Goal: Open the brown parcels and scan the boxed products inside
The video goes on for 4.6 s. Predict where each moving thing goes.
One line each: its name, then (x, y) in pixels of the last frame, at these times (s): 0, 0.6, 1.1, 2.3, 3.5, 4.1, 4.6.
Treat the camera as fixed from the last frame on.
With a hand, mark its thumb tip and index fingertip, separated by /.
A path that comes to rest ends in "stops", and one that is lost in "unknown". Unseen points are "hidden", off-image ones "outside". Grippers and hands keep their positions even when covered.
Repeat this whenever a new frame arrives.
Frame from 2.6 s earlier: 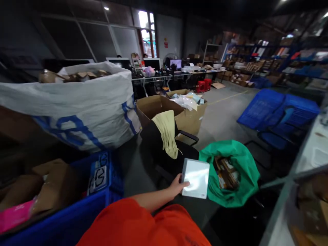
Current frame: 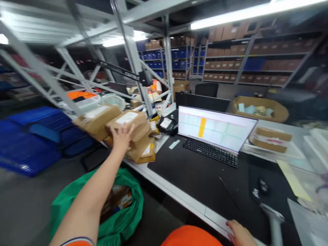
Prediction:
small brown taped parcel: (127, 124) (178, 147) (189, 170) (193, 164) (201, 177) (193, 171) (193, 167)
grey handheld barcode scanner: (274, 220) (274, 220) (274, 220) (275, 218) (236, 189) (266, 200) (271, 204)
black computer mouse: (263, 186) (264, 180) (261, 178) (261, 181) stops
left hand: (132, 139)/(133, 125) (169, 164)/(167, 148) (188, 183)/(179, 169) (192, 177)/(184, 161) (191, 194)/(203, 196) (182, 185)/(187, 169) (180, 171)/(189, 162)
right hand: (234, 233)/(227, 223) (255, 177)/(264, 175) (255, 177)/(261, 174) (267, 200)/(287, 203) (233, 187)/(232, 189) (259, 191)/(269, 185) (235, 168)/(237, 163)

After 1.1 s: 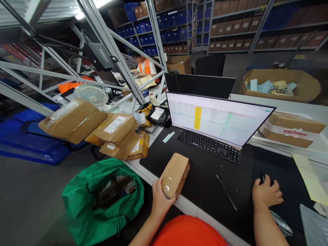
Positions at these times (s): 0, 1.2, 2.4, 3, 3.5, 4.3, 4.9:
small brown taped parcel: (175, 176) (180, 170) (188, 185) (180, 178) (181, 171) (179, 175) (174, 175)
grey handheld barcode scanner: (281, 225) (278, 227) (231, 200) (269, 210) (275, 217) stops
thin black utility knife: (226, 192) (226, 192) (226, 192) (226, 192) (226, 192) (226, 192) (193, 165)
left hand: (173, 193)/(163, 176) (177, 187)/(167, 168) (175, 205)/(188, 211) (165, 195)/(171, 177) (165, 177)/(175, 166) (177, 185)/(176, 173) (168, 188)/(175, 181)
right hand: (259, 179)/(266, 175) (271, 215)/(298, 222) (225, 206)/(225, 205) (261, 201)/(276, 194) (234, 169)/(237, 162) (229, 174)/(232, 168) (196, 175)/(192, 167)

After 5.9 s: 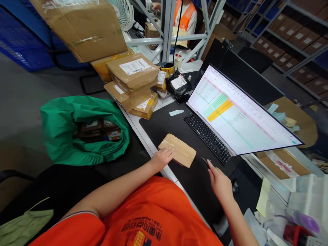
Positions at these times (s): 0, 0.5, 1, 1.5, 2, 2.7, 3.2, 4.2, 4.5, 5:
small brown taped parcel: (178, 150) (180, 148) (180, 152) (166, 156) (173, 154) (171, 157) (164, 156) (168, 156) (167, 157) (163, 158)
thin black utility knife: (206, 162) (199, 164) (222, 141) (193, 157) (204, 166) (222, 155) (168, 148) (199, 172) (205, 171) (205, 171)
left hand: (171, 154)/(174, 154) (176, 151)/(181, 147) (172, 154)/(179, 154) (172, 152)/(159, 136) (167, 163)/(187, 155) (167, 164)/(180, 158) (159, 163)/(166, 161) (163, 155)/(168, 155) (167, 157)/(167, 157) (158, 171)/(162, 166)
right hand: (209, 170)/(206, 161) (211, 168)/(201, 162) (215, 146)/(211, 140) (183, 159)/(179, 161) (198, 170)/(194, 165) (213, 160)/(211, 156) (169, 149)/(167, 146) (203, 177)/(201, 174) (189, 161)/(187, 153) (174, 160)/(177, 149)

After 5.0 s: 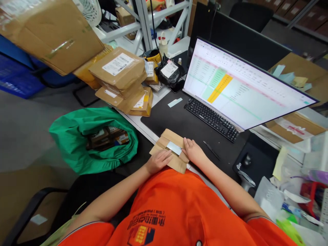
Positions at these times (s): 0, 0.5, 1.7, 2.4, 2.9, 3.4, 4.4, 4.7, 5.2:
small brown taped parcel: (171, 150) (176, 148) (180, 144) (183, 150) (179, 153) (168, 119) stops
light blue product box: (174, 148) (174, 148) (176, 140) (191, 144) (202, 152) (224, 146) (196, 154) (194, 150) (193, 153)
grey handheld barcode scanner: (247, 181) (247, 181) (247, 181) (247, 181) (247, 181) (247, 181) (213, 173) (201, 171) (228, 165)
left hand: (169, 162)/(173, 158) (171, 161)/(173, 154) (169, 153)/(168, 140) (176, 156)/(175, 142) (169, 144)/(180, 126) (159, 119)/(153, 117) (185, 162)/(190, 141) (186, 163)/(189, 141) (186, 162)/(181, 141)
right hand: (182, 149)/(183, 138) (192, 134)/(188, 136) (179, 154)/(185, 144) (195, 157)/(205, 141) (211, 159)/(211, 146) (225, 164)/(233, 163) unknown

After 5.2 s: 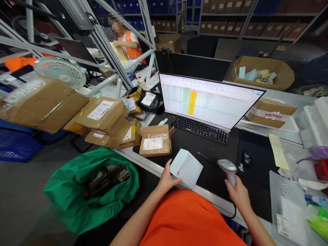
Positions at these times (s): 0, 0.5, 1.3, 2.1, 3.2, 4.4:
grey handheld barcode scanner: (229, 169) (240, 175) (260, 184) stops
black computer mouse: (247, 159) (247, 159) (250, 157) (249, 156) (250, 156) (247, 149)
left hand: (180, 181)/(172, 160) (180, 180)/(172, 164) (178, 178)/(170, 165) (178, 177)/(169, 165) (179, 176)/(170, 164) (177, 175)/(169, 166)

